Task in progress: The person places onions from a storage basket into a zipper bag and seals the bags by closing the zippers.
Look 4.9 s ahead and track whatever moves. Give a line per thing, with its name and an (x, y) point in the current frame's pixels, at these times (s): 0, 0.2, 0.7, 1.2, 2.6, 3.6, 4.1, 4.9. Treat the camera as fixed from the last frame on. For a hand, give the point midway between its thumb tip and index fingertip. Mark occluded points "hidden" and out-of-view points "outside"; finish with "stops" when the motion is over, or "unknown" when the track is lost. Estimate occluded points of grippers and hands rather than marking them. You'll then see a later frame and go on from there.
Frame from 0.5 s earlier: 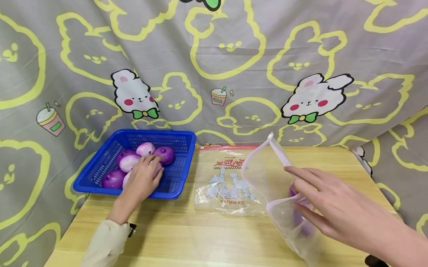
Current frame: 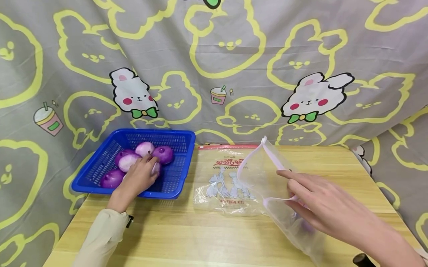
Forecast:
clear zipper bag with white zip: (278, 197) (278, 195) (279, 186) (279, 177) (271, 164) (273, 167) (270, 167) (274, 168)
pale purple onion: (152, 168) (153, 167) (155, 166) (157, 162) (216, 150) (246, 165) (272, 171) (276, 173)
small dark purple onion: (304, 220) hidden hidden hidden hidden hidden hidden (280, 159)
left hand: (156, 168) (155, 166) (158, 165) (161, 164) (220, 150) (249, 161) (240, 161) (243, 159)
right hand: (294, 203) (291, 199) (289, 184) (289, 173) (285, 171) (283, 175) (290, 172) (302, 164)

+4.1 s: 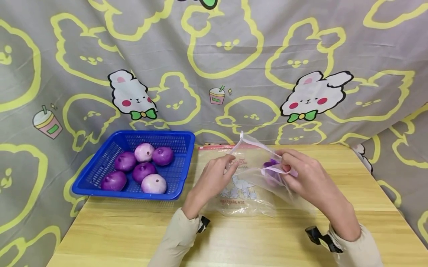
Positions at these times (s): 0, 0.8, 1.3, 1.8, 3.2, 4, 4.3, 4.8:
clear zipper bag with white zip: (269, 167) (273, 168) (279, 169) (275, 168) (276, 163) stops
pale purple onion: (271, 171) (275, 173) (279, 174) (280, 173) stops
left hand: (239, 161) (243, 159) (246, 165) (250, 166) (220, 161) (184, 158) (169, 161) (162, 179)
right hand: (289, 172) (301, 164) (304, 155) (291, 159) (292, 148) (292, 148) stops

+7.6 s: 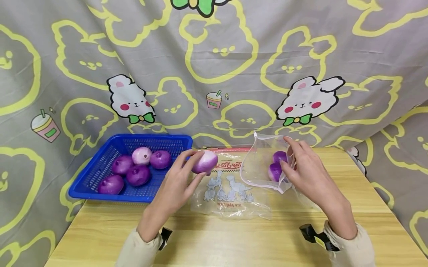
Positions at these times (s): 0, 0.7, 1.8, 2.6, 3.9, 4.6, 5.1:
purple and white onion: (205, 161) (235, 163) (262, 170) (272, 178) stops
left hand: (205, 164) (234, 166) (262, 172) (257, 173) (188, 158) (158, 159) (147, 165)

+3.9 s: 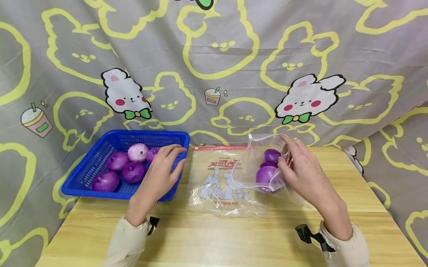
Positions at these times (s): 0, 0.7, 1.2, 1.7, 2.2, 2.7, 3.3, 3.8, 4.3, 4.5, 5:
large purple onion: (134, 171) (134, 171) (134, 171) (137, 168) (141, 175) (147, 167) (155, 163) (161, 159) (168, 159) (172, 158) (181, 161)
left hand: (185, 156) (154, 156) (143, 162) (140, 169) (140, 174) (147, 164) (156, 160) (162, 157) (170, 159) (173, 158) (181, 162)

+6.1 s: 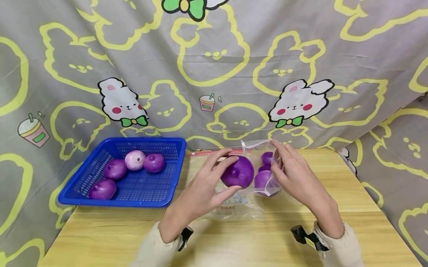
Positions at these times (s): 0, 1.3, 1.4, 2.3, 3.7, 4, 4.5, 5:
large purple onion: (237, 172) (255, 165) (259, 161) (263, 155) stops
left hand: (240, 174) (249, 173) (250, 176) (238, 177) (184, 162) (173, 160) (162, 162) (155, 167)

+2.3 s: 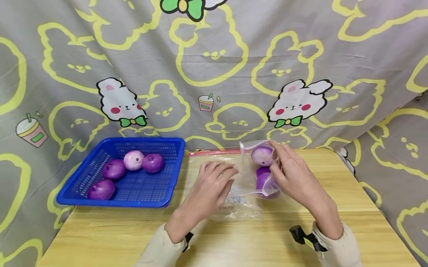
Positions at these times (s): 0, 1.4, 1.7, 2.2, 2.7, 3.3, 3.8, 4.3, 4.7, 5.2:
pointed purple onion: (153, 163) (153, 163) (153, 163) (154, 161) (153, 168) (155, 170) (158, 154) (166, 154) (174, 155) (186, 159)
left hand: (236, 177) (182, 162) (172, 160) (161, 162) (154, 167) (155, 172) (156, 152) (167, 153) (174, 150) (186, 158)

